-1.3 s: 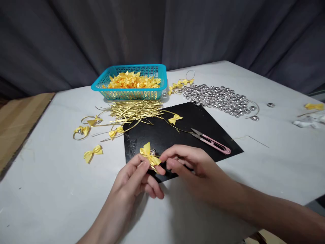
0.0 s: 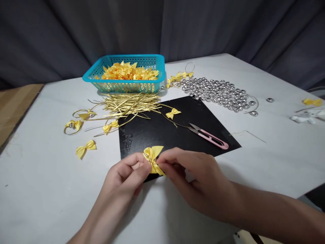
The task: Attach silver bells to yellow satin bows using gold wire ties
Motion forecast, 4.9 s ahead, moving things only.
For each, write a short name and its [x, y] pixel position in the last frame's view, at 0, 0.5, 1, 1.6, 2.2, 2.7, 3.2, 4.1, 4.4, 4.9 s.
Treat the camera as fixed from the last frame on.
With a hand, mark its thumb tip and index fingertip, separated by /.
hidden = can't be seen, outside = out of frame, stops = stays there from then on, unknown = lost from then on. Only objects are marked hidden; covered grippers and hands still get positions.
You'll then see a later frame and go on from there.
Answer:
yellow satin bow with gold loop and silver bell: [153, 160] [155, 160] [154, 161] [153, 159] [148, 156] [153, 161] [157, 170] [156, 167] [158, 170] [156, 163]
left hand: [151, 159]/[144, 179] [156, 162]/[147, 182] [155, 163]/[149, 179] [153, 161]/[140, 184] [148, 156]/[131, 180] [156, 164]/[146, 184] [161, 175]/[156, 188] [156, 169]/[152, 182] [155, 167]/[154, 178] [156, 164]/[151, 163]
right hand: [164, 163]/[160, 170] [164, 163]/[161, 170] [159, 165]/[158, 167] [166, 167]/[156, 169] [163, 171]/[156, 171] [165, 172]/[155, 174] [163, 178]/[165, 178] [150, 164]/[148, 164] [147, 165]/[146, 167] [150, 148]/[163, 152]

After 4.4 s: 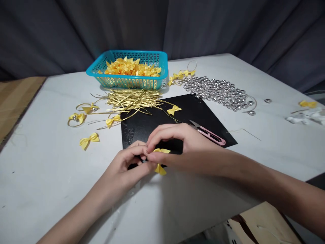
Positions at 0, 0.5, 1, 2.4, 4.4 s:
yellow satin bow with gold loop and silver bell: [160, 160] [158, 153] [164, 154] [157, 155] [156, 140]
left hand: [157, 158]/[156, 167] [158, 155]/[153, 154] [157, 162]/[163, 167] [148, 154]/[150, 158] unknown
right hand: [150, 155]/[149, 156] [153, 139]/[165, 143] [158, 134]/[166, 139] [163, 121]/[171, 125] [155, 139]/[164, 140]

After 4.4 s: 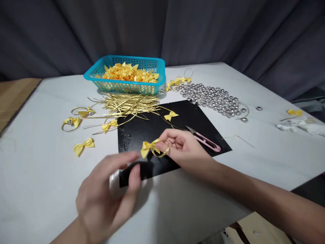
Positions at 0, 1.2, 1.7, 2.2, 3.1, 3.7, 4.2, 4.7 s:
yellow satin bow with gold loop and silver bell: [152, 147] [147, 155] [144, 156] [147, 154] [145, 153] [147, 153] [148, 154] [150, 156]
right hand: [151, 146]/[160, 147] [155, 164]/[148, 151] [157, 158]/[155, 166] [157, 152]/[156, 153] [165, 143]/[161, 139] [169, 135]/[163, 120] [160, 155]/[157, 154] [157, 156]/[154, 158]

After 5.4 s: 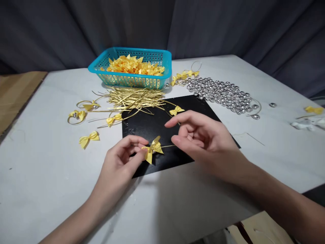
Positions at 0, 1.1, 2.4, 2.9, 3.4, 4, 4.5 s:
yellow satin bow with gold loop and silver bell: [153, 149] [155, 152] [154, 145] [154, 150] [154, 150] [155, 144] [150, 141]
sewing needle with gold thread: hidden hidden hidden hidden [186, 126] [180, 143] [177, 154]
left hand: [148, 147]/[146, 147] [158, 154]/[155, 153] [147, 146]/[147, 149] [145, 149]/[154, 155] [150, 152]/[155, 155] [150, 149]/[151, 146] [148, 146]/[145, 143]
right hand: [174, 139]/[166, 133] [162, 154]/[159, 160] [185, 138]/[172, 105] [166, 149]/[157, 149] [190, 124]/[183, 98] [159, 153]/[164, 153] [171, 143]/[162, 134]

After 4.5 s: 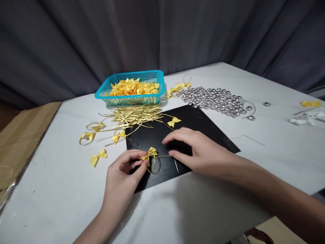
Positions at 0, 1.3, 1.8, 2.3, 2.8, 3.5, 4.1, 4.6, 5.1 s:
yellow satin bow with gold loop and silver bell: [151, 155] [147, 155] [153, 158] [153, 158] [151, 160] [151, 159] [153, 161] [157, 167] [153, 163]
sewing needle with gold thread: [176, 165] [174, 181] hidden hidden hidden [160, 143] [156, 149] [153, 154] [139, 146]
left hand: [150, 160]/[147, 157] [143, 157]/[143, 157] [150, 163]/[147, 159] [149, 158]/[144, 155] [146, 157]/[142, 157] [145, 158]/[143, 159] [145, 162]/[153, 167] [148, 168]/[162, 160] [147, 162]/[154, 152]
right hand: [170, 155]/[161, 147] [171, 177]/[155, 170] [160, 167]/[162, 178] [163, 160]/[163, 169] [163, 156]/[161, 163] [166, 147]/[164, 154] [160, 164]/[160, 170] [160, 168]/[161, 171] [169, 164]/[162, 172]

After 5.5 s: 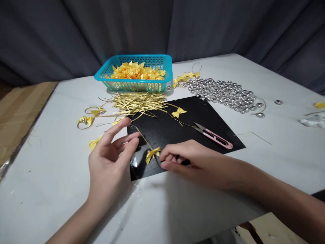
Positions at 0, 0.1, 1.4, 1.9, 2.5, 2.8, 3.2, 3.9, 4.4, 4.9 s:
yellow satin bow with gold loop and silver bell: [153, 154] [152, 151] [168, 165] [167, 161] [162, 156] [159, 153] [162, 160] [157, 157] [160, 158] [160, 152]
sewing needle with gold thread: [129, 123] [125, 121] hidden [170, 128] [167, 133] hidden hidden hidden [162, 146] [158, 147]
left hand: [139, 138]/[130, 121] [137, 136]/[128, 120] [157, 158]/[166, 147] [165, 161]/[165, 160] [164, 155]/[161, 153] [160, 155]/[162, 153] [164, 154]/[163, 162] [156, 150]/[159, 159] [163, 155]/[163, 157] [160, 150]/[160, 151]
right hand: [163, 165]/[165, 171] [163, 161]/[165, 169] [160, 150]/[160, 151] [167, 139]/[169, 142] [165, 143]/[169, 149] [163, 155]/[168, 162] [164, 158]/[170, 165] [161, 160]/[163, 166] [165, 160]/[167, 169] [164, 155]/[164, 161]

